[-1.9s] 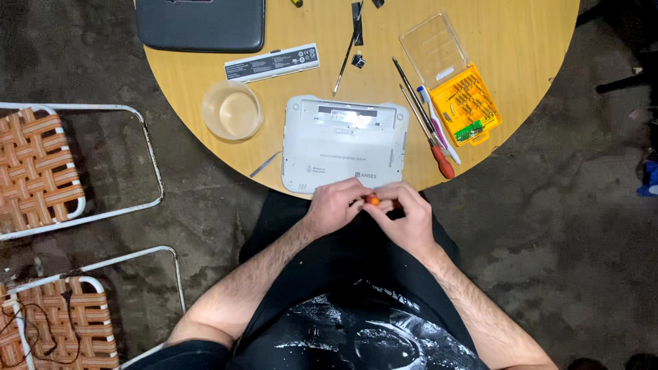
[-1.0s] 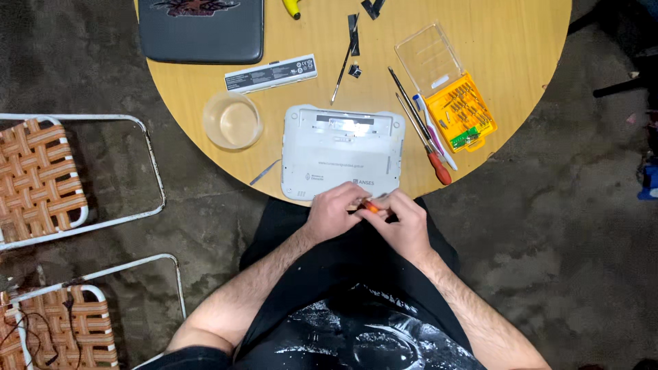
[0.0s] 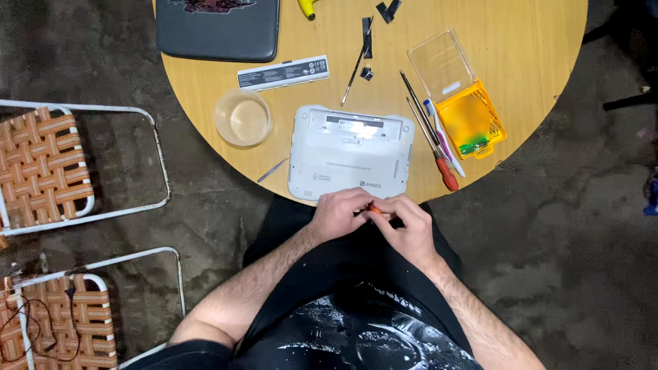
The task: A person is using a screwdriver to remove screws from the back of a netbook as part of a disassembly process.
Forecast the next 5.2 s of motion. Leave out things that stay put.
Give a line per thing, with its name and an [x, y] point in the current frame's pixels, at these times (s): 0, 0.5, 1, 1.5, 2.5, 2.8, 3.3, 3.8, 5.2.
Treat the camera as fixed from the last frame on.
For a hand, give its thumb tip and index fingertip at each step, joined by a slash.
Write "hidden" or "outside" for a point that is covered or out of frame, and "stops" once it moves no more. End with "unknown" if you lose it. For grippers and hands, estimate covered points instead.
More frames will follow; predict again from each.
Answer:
small red and orange precision screwdriver: [374, 209] [377, 212] [380, 210] [373, 212] [378, 211] [394, 213] [404, 215] [416, 213] [383, 211]
clear round plastic cup: [244, 118] [244, 118] [244, 118] [244, 118] [244, 118] [244, 118] [243, 119] [337, 185] [361, 198]
left hand: [378, 209]/[374, 206] [380, 213]/[372, 203] [376, 209]/[373, 204] [373, 208]/[370, 210] [372, 211]/[374, 204] [342, 199]/[343, 182] [269, 141]/[202, 112] [348, 209]/[311, 158] [366, 222]/[352, 176]
right hand: [371, 212]/[375, 206] [371, 214]/[378, 210] [372, 212]/[386, 209] [373, 211]/[370, 208] [373, 212]/[377, 206] [384, 217]/[393, 204] [401, 212]/[409, 200] [429, 214]/[441, 199] [385, 214]/[390, 202]

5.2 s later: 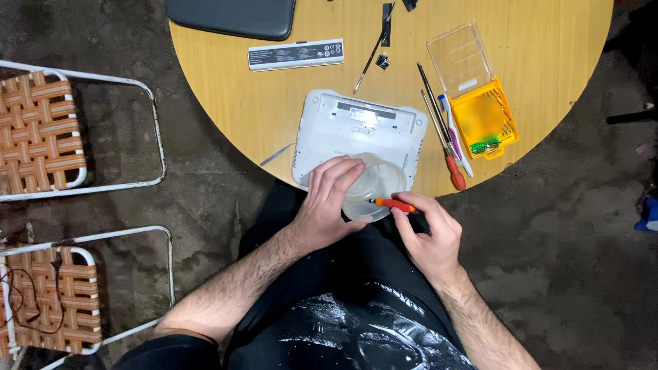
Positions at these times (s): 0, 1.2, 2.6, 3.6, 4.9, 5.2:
small red and orange precision screwdriver: [393, 203] [416, 184] [357, 185] [364, 185] hidden hidden
clear round plastic cup: [370, 188] [249, 107] [243, 105] stops
left hand: [373, 213]/[364, 165] [271, 133]/[212, 91] [316, 202]/[321, 186] [316, 199]/[319, 191] [327, 191]/[324, 187] [329, 192]/[327, 194]
right hand: [395, 207]/[401, 194] [434, 187]/[440, 176] [366, 189]/[364, 178] [371, 190]/[372, 177] [317, 194]/[316, 189] [317, 194]/[317, 190]

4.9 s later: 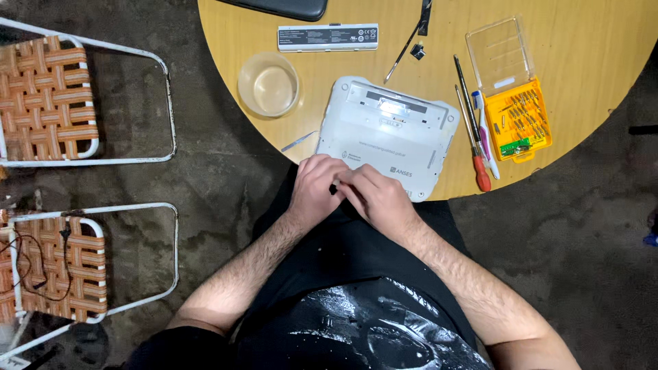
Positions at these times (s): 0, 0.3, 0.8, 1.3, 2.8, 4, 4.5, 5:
small red and orange precision screwdriver: hidden hidden [351, 182] [350, 184] [348, 183] [421, 202] [412, 203] [411, 203]
clear round plastic cup: [269, 85] [269, 85] [269, 85] [269, 85] [269, 85] [359, 174] [379, 186] [381, 185]
left hand: [348, 182]/[346, 178] [349, 183]/[348, 185] [349, 181]/[348, 178] [346, 183]/[341, 183] [348, 180]/[344, 177] [370, 198]/[337, 142] [383, 208]/[369, 154] [385, 206]/[372, 152]
right hand: [341, 185]/[340, 180] [342, 185]/[342, 181] [345, 185]/[354, 179] [343, 189]/[340, 176] [346, 183]/[352, 183] [425, 209]/[444, 195] [413, 207]/[426, 197] [410, 207]/[421, 197]

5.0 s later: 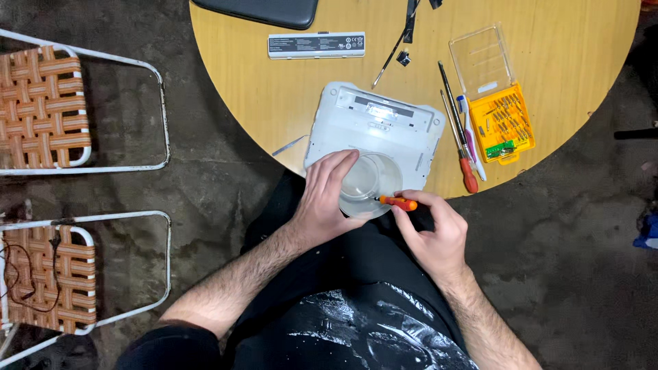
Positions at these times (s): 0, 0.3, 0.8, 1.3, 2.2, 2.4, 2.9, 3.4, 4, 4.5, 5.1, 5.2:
small red and orange precision screwdriver: [396, 201] [396, 201] [398, 200] [409, 196] [415, 181] [420, 179] [417, 178] [348, 168] [341, 162] [339, 168] [325, 167] [325, 169]
clear round plastic cup: [367, 184] [369, 184] [369, 183] [364, 179] [364, 178] [364, 178] [309, 137] [263, 99] stops
left hand: [372, 205]/[357, 151] [373, 204]/[357, 151] [372, 205]/[359, 151] [368, 204]/[351, 148] [371, 207]/[351, 145] [374, 207]/[349, 144] [324, 167]/[285, 112] [287, 128]/[229, 78] [310, 181]/[313, 167] [306, 176]/[306, 170] stops
right hand: [395, 205]/[405, 195] [396, 204]/[407, 195] [398, 203]/[409, 192] [415, 200]/[431, 188] [429, 181]/[439, 171] [438, 178]/[447, 169] [433, 179]/[442, 170] [355, 170]/[362, 155] [348, 165]/[354, 150] [342, 173]/[349, 158] [325, 174]/[323, 161] [323, 175]/[322, 163]

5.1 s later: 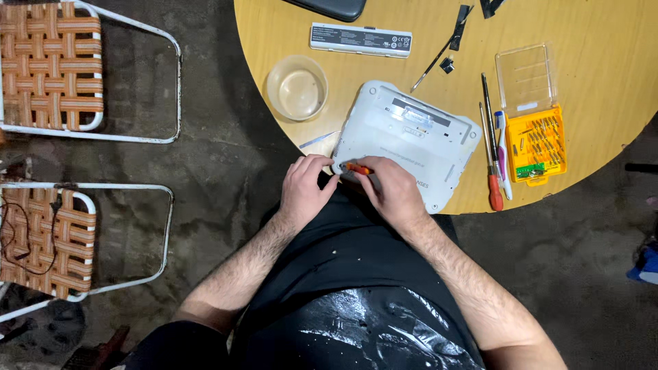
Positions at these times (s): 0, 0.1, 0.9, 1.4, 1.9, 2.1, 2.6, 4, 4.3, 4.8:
small red and orange precision screwdriver: [357, 168] [357, 169] [357, 169] [366, 161] [367, 162] [367, 161] [366, 163] [356, 166] [367, 161] [370, 161]
right hand: [356, 174]/[357, 161] [354, 175]/[355, 163] [357, 177]/[358, 164] [368, 165]/[376, 152] [370, 163]/[380, 154] [373, 160]/[382, 153] [364, 165]/[377, 155] [353, 171]/[356, 160] [376, 161]/[382, 150] [382, 158]/[385, 150]

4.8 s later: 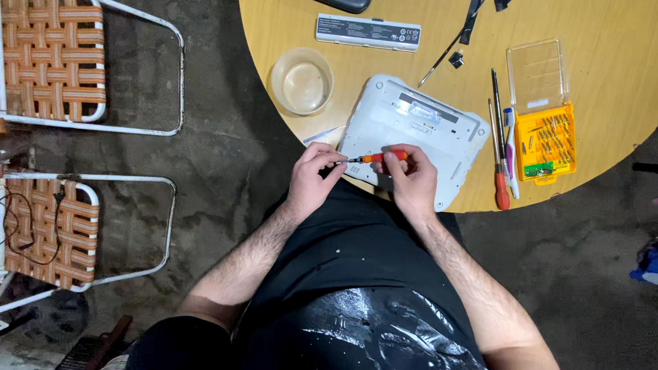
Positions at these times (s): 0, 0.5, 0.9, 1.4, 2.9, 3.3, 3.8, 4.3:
small red and orange precision screwdriver: [375, 157] [374, 160] [382, 159] [382, 160] [362, 172] [359, 174] [360, 173] [352, 166]
right hand: [388, 154]/[391, 146] [379, 161]/[386, 149] [390, 159]/[397, 149] [390, 161]/[396, 151] [354, 178]/[357, 167] stops

